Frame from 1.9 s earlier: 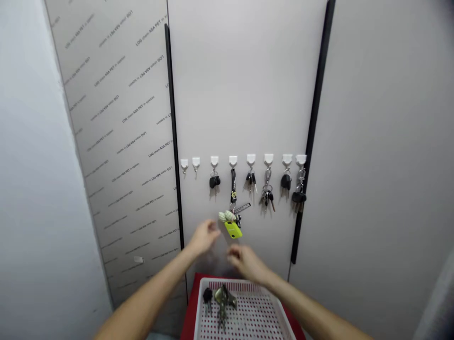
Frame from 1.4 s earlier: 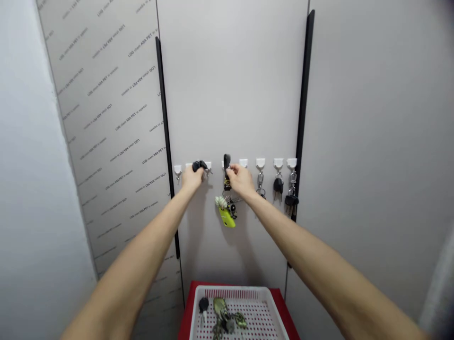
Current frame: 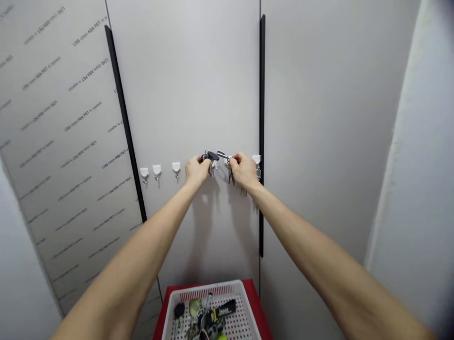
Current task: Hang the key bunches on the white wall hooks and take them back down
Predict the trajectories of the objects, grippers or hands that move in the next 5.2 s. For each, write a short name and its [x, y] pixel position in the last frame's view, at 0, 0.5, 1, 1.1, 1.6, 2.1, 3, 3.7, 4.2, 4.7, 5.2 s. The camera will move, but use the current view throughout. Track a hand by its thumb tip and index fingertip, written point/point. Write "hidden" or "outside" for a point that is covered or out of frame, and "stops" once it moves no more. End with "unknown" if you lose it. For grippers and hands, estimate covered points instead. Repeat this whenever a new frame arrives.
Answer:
fanned bunch of black keys: [211, 158] [227, 285] hidden hidden hidden hidden hidden hidden hidden hidden hidden
key bunch with silver clip and large ring: [229, 166] [237, 304] hidden hidden hidden hidden hidden hidden hidden hidden hidden
keys with rounded black fob: [245, 181] [245, 181] [245, 180] [246, 176] [230, 221] hidden hidden hidden hidden hidden hidden
black keys on long metal clasp: [258, 177] [258, 177] [256, 187] [258, 184] [238, 241] hidden hidden hidden hidden hidden hidden
left hand: [208, 164]/[210, 167] [220, 287]/[225, 290] [250, 185]/[248, 184] [249, 178]/[250, 180] [232, 233]/[235, 234] [214, 271]/[216, 275] [190, 216]/[193, 246] [200, 320]/[201, 319] [200, 322]/[200, 318] [193, 321]/[198, 315] [193, 319]/[198, 313]
right hand: [231, 162]/[228, 165] [237, 291]/[232, 297] [256, 184]/[257, 186] [260, 177]/[258, 180] [239, 228]/[242, 235] [219, 271]/[227, 285] [217, 213]/[218, 242] [213, 307]/[211, 313] [206, 329]/[209, 335] [234, 321]/[230, 312] [228, 313]/[234, 312]

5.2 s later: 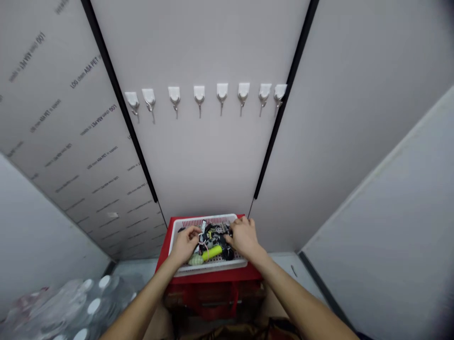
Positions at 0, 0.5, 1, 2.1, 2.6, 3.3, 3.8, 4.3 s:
black keys on long metal clasp: hidden [247, 196] [275, 130] [270, 138] stops
left hand: [196, 239]/[201, 236] [246, 200]/[249, 193] [279, 145]/[284, 127] [215, 223]/[222, 217] [213, 239]/[218, 238] [217, 230]/[220, 227] [217, 222]/[220, 221] [207, 224]/[215, 219]
right hand: [227, 237]/[231, 236] [248, 182]/[247, 185] [285, 110]/[283, 111] [240, 208]/[233, 208] [229, 237]/[227, 238] [227, 209]/[229, 213] [222, 225]/[217, 220] [221, 217]/[220, 221]

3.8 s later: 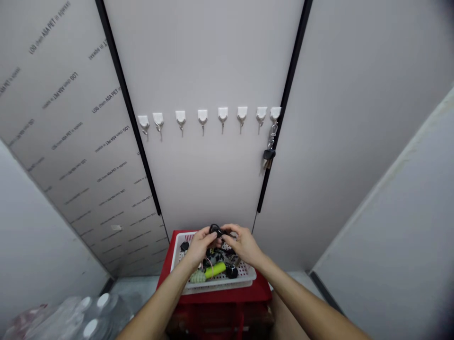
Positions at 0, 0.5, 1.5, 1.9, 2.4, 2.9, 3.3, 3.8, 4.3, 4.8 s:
fanned bunch of black keys: [216, 231] [215, 231] [257, 136] stops
key bunch with silver clip and large ring: hidden hidden hidden hidden hidden hidden [227, 238] [226, 230] [230, 220] [239, 156]
left hand: [220, 234]/[222, 232] [210, 235]/[217, 230] [247, 156]/[245, 140] [219, 250]/[225, 244] [213, 262]/[221, 258] [214, 262]/[222, 258] [224, 249]/[225, 233] [224, 238]/[229, 227] [229, 207]/[232, 212] [238, 167]/[234, 152]
right hand: [224, 237]/[219, 232] [223, 229]/[222, 233] [269, 125]/[264, 127] [234, 247]/[228, 245] [231, 262]/[230, 265] [235, 267]/[236, 269] [232, 226]/[233, 230] [229, 219]/[234, 224] [232, 212]/[230, 215] [239, 141]/[239, 148]

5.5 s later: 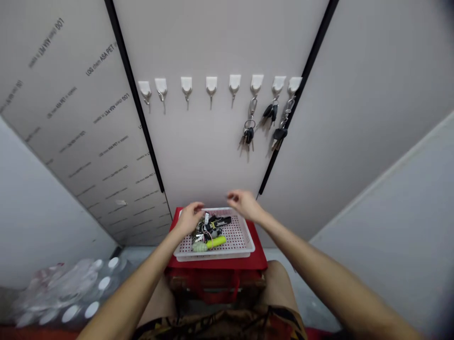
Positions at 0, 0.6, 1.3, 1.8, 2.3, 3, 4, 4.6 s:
lanyard key bunch with neon yellow tag: [212, 237] [212, 230] [220, 202] [233, 140] [235, 138] [223, 143] stops
left hand: [203, 210]/[206, 204] [207, 223]/[211, 212] [226, 181]/[229, 189] [233, 122]/[235, 131] [230, 127]/[232, 126] [204, 232]/[207, 225] [198, 215]/[201, 214] [200, 197]/[203, 194]
right hand: [232, 197]/[227, 195] [223, 220]/[219, 218] [226, 168]/[228, 161] [235, 102]/[239, 98] [238, 100]/[238, 99] [218, 225]/[215, 223] [212, 227]/[209, 225] [208, 199]/[209, 204]

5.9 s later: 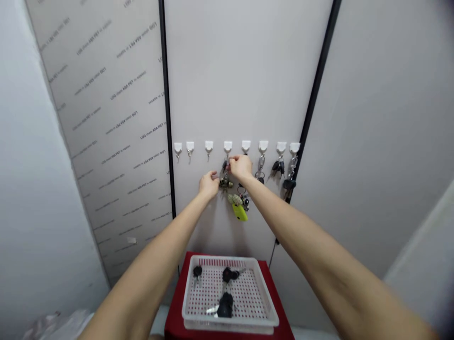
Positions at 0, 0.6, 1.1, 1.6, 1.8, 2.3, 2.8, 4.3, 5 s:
black-headed keys on small ring: [224, 306] [224, 306] [224, 306] [224, 306] [224, 306] [224, 306] [221, 302] [186, 161] [189, 167]
keys with rounded black fob: [230, 275] [227, 272] [224, 269] [205, 199] [205, 169] stops
left hand: [218, 179]/[217, 173] [215, 282]/[220, 277] [220, 272]/[222, 256] [208, 197]/[210, 193] [205, 168]/[207, 167] [202, 181]/[202, 175] [214, 307]/[219, 300] [189, 160]/[189, 159] [189, 234]/[191, 226]

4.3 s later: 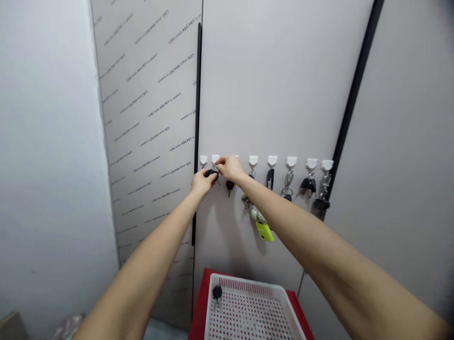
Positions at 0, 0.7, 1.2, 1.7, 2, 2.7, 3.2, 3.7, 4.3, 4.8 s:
small round-headed black key bunch: [217, 294] [217, 294] [217, 289] [221, 284] [216, 227] [200, 176] [204, 179] [204, 179] [203, 175] [216, 169]
keys with rounded black fob: [230, 186] [230, 186] [230, 186] [230, 186] [230, 186] [230, 186] [230, 186] [230, 186] [228, 181] [228, 170]
left hand: [216, 175]/[215, 174] [211, 250]/[213, 242] [213, 285]/[217, 277] [217, 284]/[220, 271] [216, 226]/[216, 219] [201, 181]/[200, 180] [231, 240]/[222, 218] [284, 206]/[262, 171] [217, 181]/[210, 175] [221, 175]/[219, 175]
right hand: [218, 166]/[214, 166] [224, 255]/[217, 255] [224, 289]/[219, 288] [226, 279]/[221, 282] [217, 219]/[214, 223] [205, 168]/[202, 169] [250, 254]/[241, 229] [283, 200]/[294, 170] [230, 181]/[234, 181] [231, 174]/[229, 177]

